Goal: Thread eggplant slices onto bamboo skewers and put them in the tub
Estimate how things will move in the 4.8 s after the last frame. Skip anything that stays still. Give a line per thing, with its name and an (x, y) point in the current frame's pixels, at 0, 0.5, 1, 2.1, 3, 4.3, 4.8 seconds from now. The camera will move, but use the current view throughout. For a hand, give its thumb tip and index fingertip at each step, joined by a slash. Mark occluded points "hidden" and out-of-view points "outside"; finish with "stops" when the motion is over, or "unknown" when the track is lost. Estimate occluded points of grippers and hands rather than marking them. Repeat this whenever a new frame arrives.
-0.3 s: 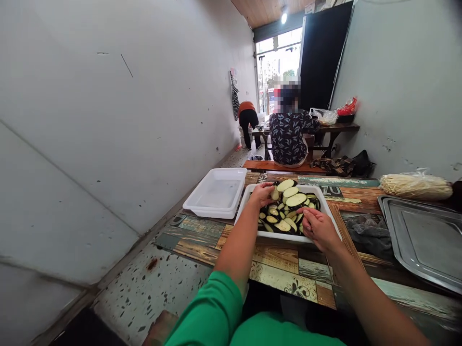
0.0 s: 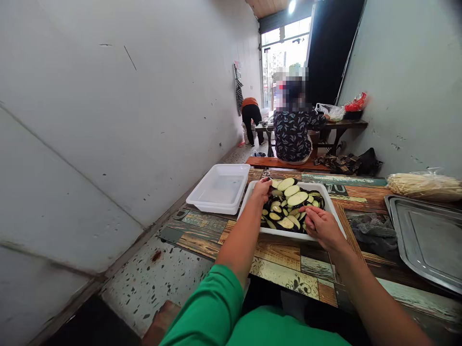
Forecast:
bamboo skewer with eggplant slices: (295, 195) (288, 198) (287, 199) (308, 190) (289, 197) (291, 197) (294, 191)
eggplant slice: (287, 184) (278, 188) (277, 190) (300, 178) (279, 188) (281, 187) (286, 181)
eggplant slice: hidden hidden hidden hidden (273, 175) (281, 177) (283, 173)
left hand: (274, 181)/(271, 179) (275, 179)/(272, 176) (270, 178)/(273, 177) (300, 213)/(293, 209) (274, 174)/(272, 175) (280, 178)/(276, 177) (277, 170)/(278, 174)
right hand: (302, 208)/(299, 211) (299, 211)/(296, 214) (299, 211)/(298, 214) (312, 205)/(309, 208) (300, 211)/(300, 215) (300, 210)/(300, 214) (302, 207)/(301, 211)

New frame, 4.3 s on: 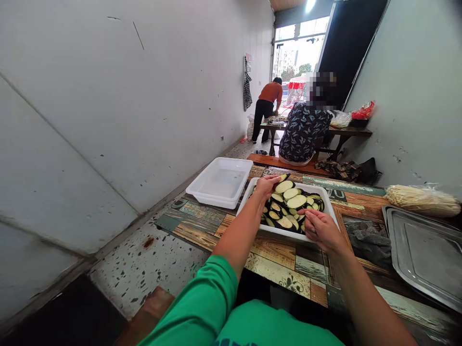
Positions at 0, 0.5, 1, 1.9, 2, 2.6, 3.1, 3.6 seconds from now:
eggplant slice: (284, 186) (290, 180) (297, 179) (300, 182) (300, 183) (293, 184) (290, 186) (290, 187)
eggplant slice: (284, 177) (288, 173) (297, 171) (300, 174) (301, 174) (291, 174) stops
left hand: (283, 177)/(279, 176) (282, 169)/(282, 173) (304, 190)/(306, 195) (298, 187)/(302, 189) (300, 188)/(303, 191) (292, 177)/(291, 181) (281, 172)/(284, 175) (285, 177)/(285, 177)

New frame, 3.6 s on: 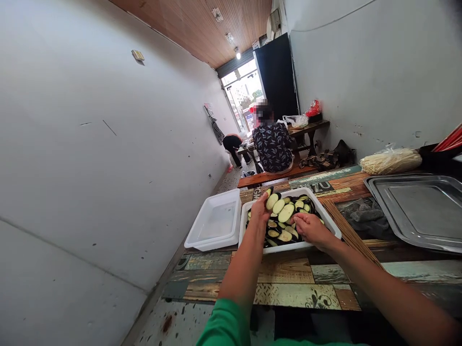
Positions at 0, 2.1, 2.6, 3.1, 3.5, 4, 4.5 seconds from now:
bamboo skewer with eggplant slices: (279, 207) (220, 215) stops
bamboo skewer: hidden hidden hidden hidden (315, 211) (307, 219) (305, 219)
eggplant slice: (272, 201) (221, 213) stops
eggplant slice: (268, 192) (222, 209) stops
right hand: (291, 218)/(290, 224) (335, 202)/(330, 202) (342, 224)/(350, 232) unknown

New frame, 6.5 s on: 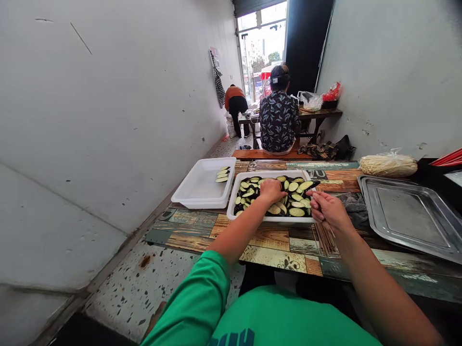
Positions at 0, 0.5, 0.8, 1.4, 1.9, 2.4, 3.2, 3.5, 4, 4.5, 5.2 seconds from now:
bamboo skewer: (308, 185) (309, 184) (302, 189) (293, 193) stops
eggplant slice: (308, 185) (309, 184) (303, 188) (294, 193) stops
eggplant slice: hidden hidden (287, 179) (276, 174) (273, 174) (279, 174) (276, 172) (276, 172) (279, 173) (282, 174) (284, 176)
left hand: (287, 195)/(283, 193) (299, 200)/(303, 194) (292, 182)/(291, 181) (274, 176)/(276, 173) (276, 178)/(272, 168) (276, 175)/(274, 173) (274, 172)/(276, 171) (275, 172)/(276, 172) (277, 173)/(276, 172) (281, 174)/(278, 174) (284, 177)/(283, 176)
right hand: (309, 193)/(308, 194) (310, 193)/(309, 193) (307, 196)/(304, 196) (302, 201)/(296, 202) stops

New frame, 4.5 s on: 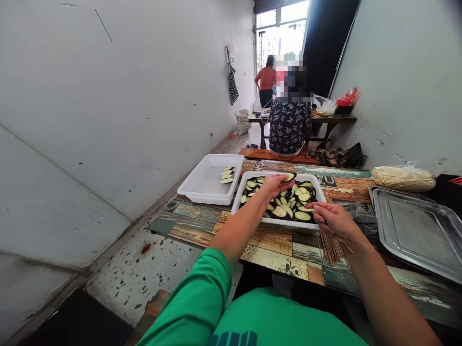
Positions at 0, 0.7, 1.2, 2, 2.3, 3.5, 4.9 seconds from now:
bamboo skewer: (303, 197) (304, 196) (314, 191) (302, 192) (300, 193) (301, 194) (294, 185)
eggplant slice: (305, 197) (305, 196) (315, 192) (305, 195) (302, 196) (304, 197) (304, 192)
eggplant slice: (290, 177) (293, 179) (311, 185) (300, 189) (298, 190) (299, 191) (291, 183)
left hand: (290, 177)/(287, 176) (293, 180)/(291, 178) (297, 192)/(298, 194) (285, 177)/(280, 173) (284, 175)/(282, 172) (288, 179)/(287, 176) (291, 174)/(292, 178)
right hand: (310, 207)/(303, 205) (308, 205)/(303, 206) (314, 200)/(312, 203) (311, 204)/(304, 204) (308, 205)/(299, 205) (309, 206)/(300, 206) (299, 200)/(295, 205)

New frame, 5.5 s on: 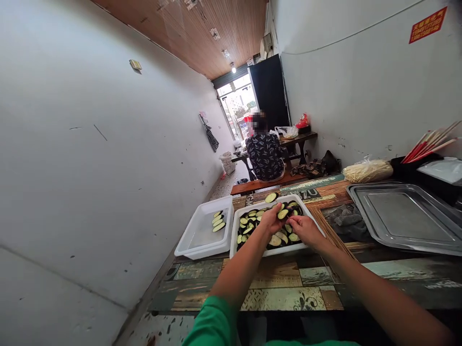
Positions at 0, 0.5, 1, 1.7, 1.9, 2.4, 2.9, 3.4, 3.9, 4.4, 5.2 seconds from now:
bamboo skewer: (280, 210) (278, 213) (292, 200) (291, 200) (290, 200) (288, 200) (283, 207) (276, 211) (274, 216) stops
eggplant slice: (284, 214) (282, 217) (295, 205) (294, 206) (293, 206) (292, 206) (288, 213) (283, 216) stops
eggplant slice: (276, 210) (277, 211) (292, 199) (291, 199) (290, 200) (288, 200) (283, 207) (277, 211) (274, 216) stops
eggplant slice: (271, 197) (272, 205) (287, 191) (285, 193) (284, 193) (282, 193) (275, 201) (269, 206) (266, 212) stops
eggplant slice: hidden hidden hidden hidden hidden hidden (270, 204) (261, 199) stops
left hand: (281, 204)/(284, 206) (270, 200)/(272, 201) (293, 237)/(292, 227) (295, 237)/(305, 229) (298, 237)/(302, 229) (292, 231)/(296, 230) (274, 205)/(271, 201) (261, 200)/(258, 199) (255, 199)/(254, 200) stops
right hand: (289, 221)/(288, 230) (288, 223)/(285, 230) (297, 212)/(296, 216) (296, 214)/(296, 217) (295, 214)/(296, 217) (294, 215)/(296, 218) (291, 219)/(296, 224) (287, 223)/(289, 226) (286, 225)/(287, 229) stops

